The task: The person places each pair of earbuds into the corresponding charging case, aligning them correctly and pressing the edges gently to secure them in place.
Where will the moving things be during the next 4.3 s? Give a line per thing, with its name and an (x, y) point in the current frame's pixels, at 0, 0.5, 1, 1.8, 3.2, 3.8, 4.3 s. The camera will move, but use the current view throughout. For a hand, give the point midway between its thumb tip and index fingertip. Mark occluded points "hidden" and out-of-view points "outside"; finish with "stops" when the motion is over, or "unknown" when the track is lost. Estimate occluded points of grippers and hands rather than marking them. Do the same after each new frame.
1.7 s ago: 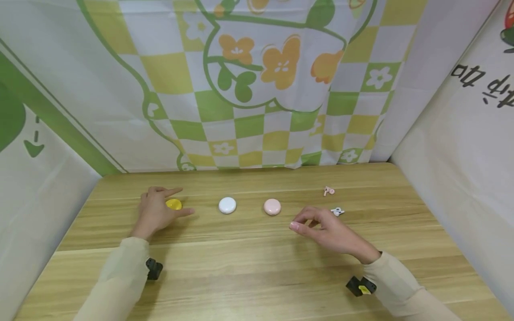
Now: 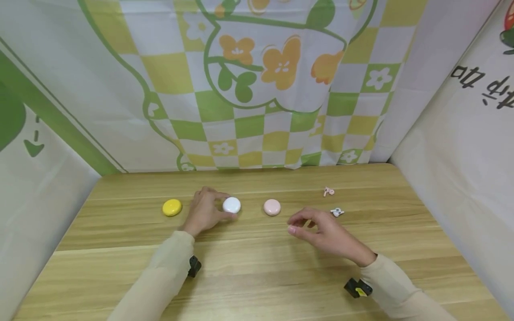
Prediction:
white round charging case: (232, 205) (243, 206) (256, 211) (272, 217) stops
left hand: (227, 206) (239, 207) (252, 213) (267, 218) (261, 220) stops
right hand: (281, 225) (278, 221) (274, 217) stops

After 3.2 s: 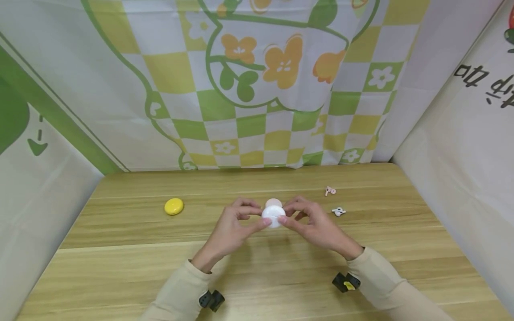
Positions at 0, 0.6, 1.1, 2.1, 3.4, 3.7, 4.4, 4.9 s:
right hand: (271, 217) (272, 217) (273, 217) (274, 210) (318, 198) (328, 203) (329, 213) (330, 217)

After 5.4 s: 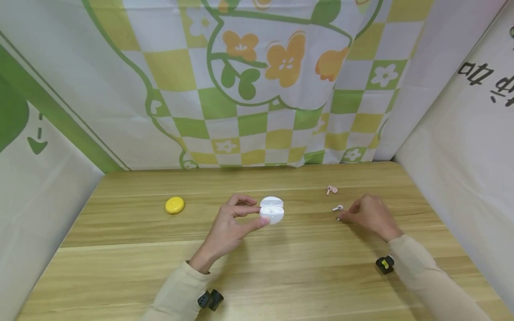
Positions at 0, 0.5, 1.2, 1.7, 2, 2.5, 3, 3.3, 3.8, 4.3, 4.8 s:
white earbud: (340, 218) (341, 216) (336, 213) (320, 205) (309, 203) (298, 201) (291, 203) (287, 204) (284, 207) stops
right hand: (333, 215) (331, 217) (326, 214) (310, 207) (301, 205) (288, 203) (282, 206) stops

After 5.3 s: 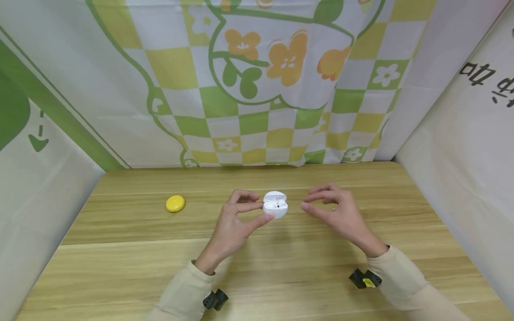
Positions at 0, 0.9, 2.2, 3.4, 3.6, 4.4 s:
right hand: (295, 203) (328, 198) (330, 208) stops

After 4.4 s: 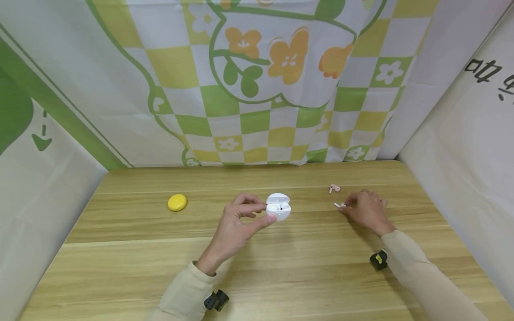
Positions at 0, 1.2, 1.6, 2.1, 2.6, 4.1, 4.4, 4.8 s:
white round charging case: (279, 209) (280, 211) (280, 212) (282, 215) (283, 215) (284, 221) (284, 220) (282, 214)
white earbud: (284, 207) (285, 210) (286, 211) (287, 214) hidden (291, 220) (290, 218) (287, 212)
white earbud: (340, 205) (318, 205) (308, 210) (296, 213) (291, 213) (283, 216) (280, 216) (278, 211)
left hand: (267, 214) (268, 216) (269, 216) (271, 218) (272, 220) (275, 221) (274, 219) (270, 216)
right hand: (333, 206) (315, 205) (305, 209) (294, 211) (289, 212) (280, 215) (279, 212) (287, 203)

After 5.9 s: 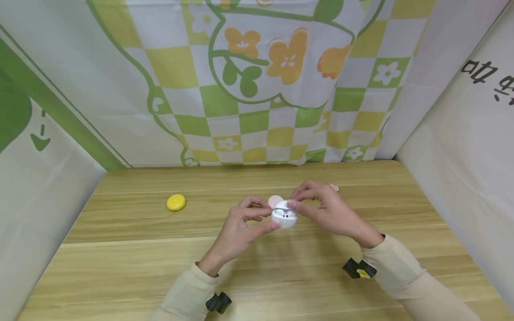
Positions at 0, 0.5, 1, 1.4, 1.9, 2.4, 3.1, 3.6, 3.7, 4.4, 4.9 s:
white round charging case: (284, 215) (282, 215) (281, 211) (282, 211) (281, 213) (272, 210) (231, 196) (223, 196) stops
left hand: (272, 218) (270, 215) (269, 212) (271, 211) (276, 215) (268, 212) (228, 196) (219, 195) stops
right hand: (282, 206) (279, 209) (279, 212) (280, 212) (279, 212) (279, 210) (289, 217) (292, 221) (292, 221) (290, 223) (285, 218)

